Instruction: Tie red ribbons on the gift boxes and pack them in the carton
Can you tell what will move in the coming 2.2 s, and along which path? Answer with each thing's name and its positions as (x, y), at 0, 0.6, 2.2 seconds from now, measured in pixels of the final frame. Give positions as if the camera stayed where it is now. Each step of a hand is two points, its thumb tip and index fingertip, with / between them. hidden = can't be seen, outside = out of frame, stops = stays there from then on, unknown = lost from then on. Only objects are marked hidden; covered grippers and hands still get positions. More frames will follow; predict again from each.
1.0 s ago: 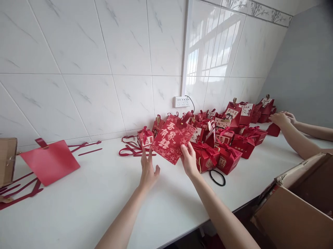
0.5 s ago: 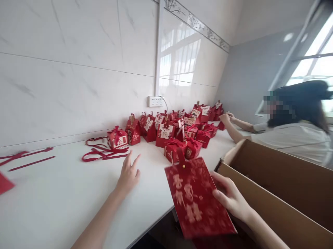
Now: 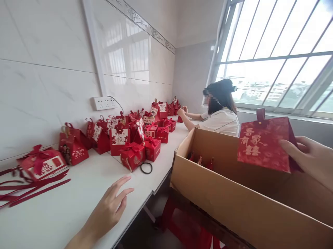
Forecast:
red floral gift bag with gold characters: (264, 145) (228, 159) (229, 173)
left hand: (124, 195)/(136, 187) (180, 166)/(186, 155) (179, 163)/(184, 159)
right hand: (275, 141)/(277, 143) (236, 161)/(236, 159) (239, 175)/(238, 175)

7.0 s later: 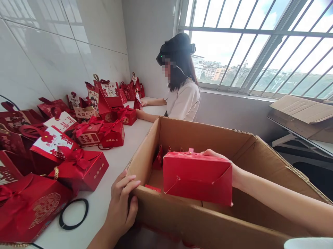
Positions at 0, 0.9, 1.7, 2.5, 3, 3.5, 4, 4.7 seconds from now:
red floral gift bag with gold characters: hidden (194, 166) (195, 170) (194, 167) (198, 159) (188, 157) (206, 177) (188, 149)
left hand: (131, 193)/(139, 182) (132, 193)/(139, 182) (133, 192)/(139, 182) (132, 194)/(139, 182) (133, 192)/(139, 182) (132, 193)/(137, 183) (132, 195)/(139, 184) (163, 177)/(157, 157)

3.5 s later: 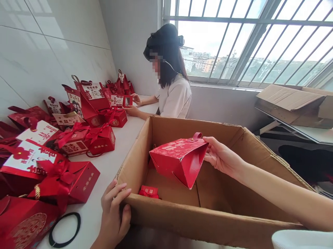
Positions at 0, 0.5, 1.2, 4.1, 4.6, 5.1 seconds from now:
red floral gift bag with gold characters: (178, 159) (200, 173) (179, 150) outside outside outside
left hand: (125, 201)/(129, 191) (125, 203)/(130, 192) (154, 183)/(146, 163) outside outside outside
right hand: (201, 140)/(197, 141) (196, 161)/(198, 160) (198, 138)/(196, 138) unknown

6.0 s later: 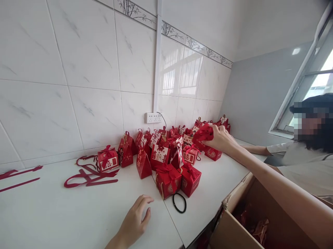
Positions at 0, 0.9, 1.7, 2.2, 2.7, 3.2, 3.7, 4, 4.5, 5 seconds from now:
red gift box with ribbon bow: (204, 133) (106, 195) (106, 194) (108, 192) (110, 191) (114, 196) (109, 195) (107, 191) (114, 189) (118, 188)
left hand: (149, 209)/(154, 204) (97, 199)/(97, 186) (103, 207)/(96, 182) (105, 205)/(98, 180) (108, 206)/(99, 181) (93, 207)/(95, 191) (94, 192)/(96, 193) (93, 194)/(94, 197) (107, 202)/(100, 211) (110, 207)/(110, 212)
right hand: (202, 141)/(210, 126) (114, 192)/(116, 182) (117, 193)/(117, 193) (115, 189)/(125, 196) (118, 191)/(128, 194) (124, 178)/(127, 179) (117, 187)/(119, 188) (119, 186)/(122, 189) (125, 178)/(126, 181) (127, 176)/(128, 179)

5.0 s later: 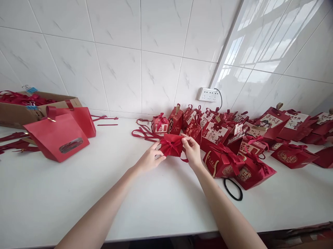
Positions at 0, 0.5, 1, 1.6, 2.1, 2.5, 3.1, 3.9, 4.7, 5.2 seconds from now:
red gift box with ribbon bow: (171, 146) (168, 148) (170, 148) (168, 150) (164, 149) (163, 148) (162, 151) (162, 148) stops
left hand: (166, 157)/(165, 161) (162, 144)/(163, 138) (162, 150)/(162, 150) (161, 151)/(161, 149) (153, 143)/(149, 149) (151, 144)/(155, 142) (152, 143)/(151, 144) (153, 145)/(150, 145) (155, 140)/(154, 135) (155, 143)/(155, 135)
right hand: (183, 138)/(182, 141) (179, 140)/(178, 143) (182, 138)/(181, 142) (179, 139)/(179, 143) (174, 144)/(176, 149) (176, 143)/(178, 149) (175, 142)/(177, 146) (176, 145)/(178, 148) (177, 141)/(178, 145) (180, 140)/(177, 148)

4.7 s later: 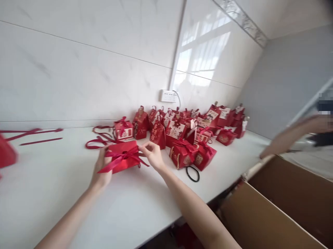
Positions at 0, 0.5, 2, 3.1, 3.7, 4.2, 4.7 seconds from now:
red gift box with ribbon bow: (124, 157) (127, 157) (131, 155) (133, 157) (130, 156) (134, 157) (135, 157)
left hand: (115, 150)/(115, 145) (115, 154)/(115, 144) (133, 154)/(121, 147) (134, 158)/(123, 148) (130, 155)/(121, 146) (123, 155)/(122, 153) (124, 154)/(124, 157)
right hand: (139, 146)/(142, 150) (141, 145)/(140, 154) (122, 180)/(134, 186) (140, 146)/(144, 151) (138, 148)/(141, 151) (141, 145)/(144, 148) (142, 144)/(144, 148)

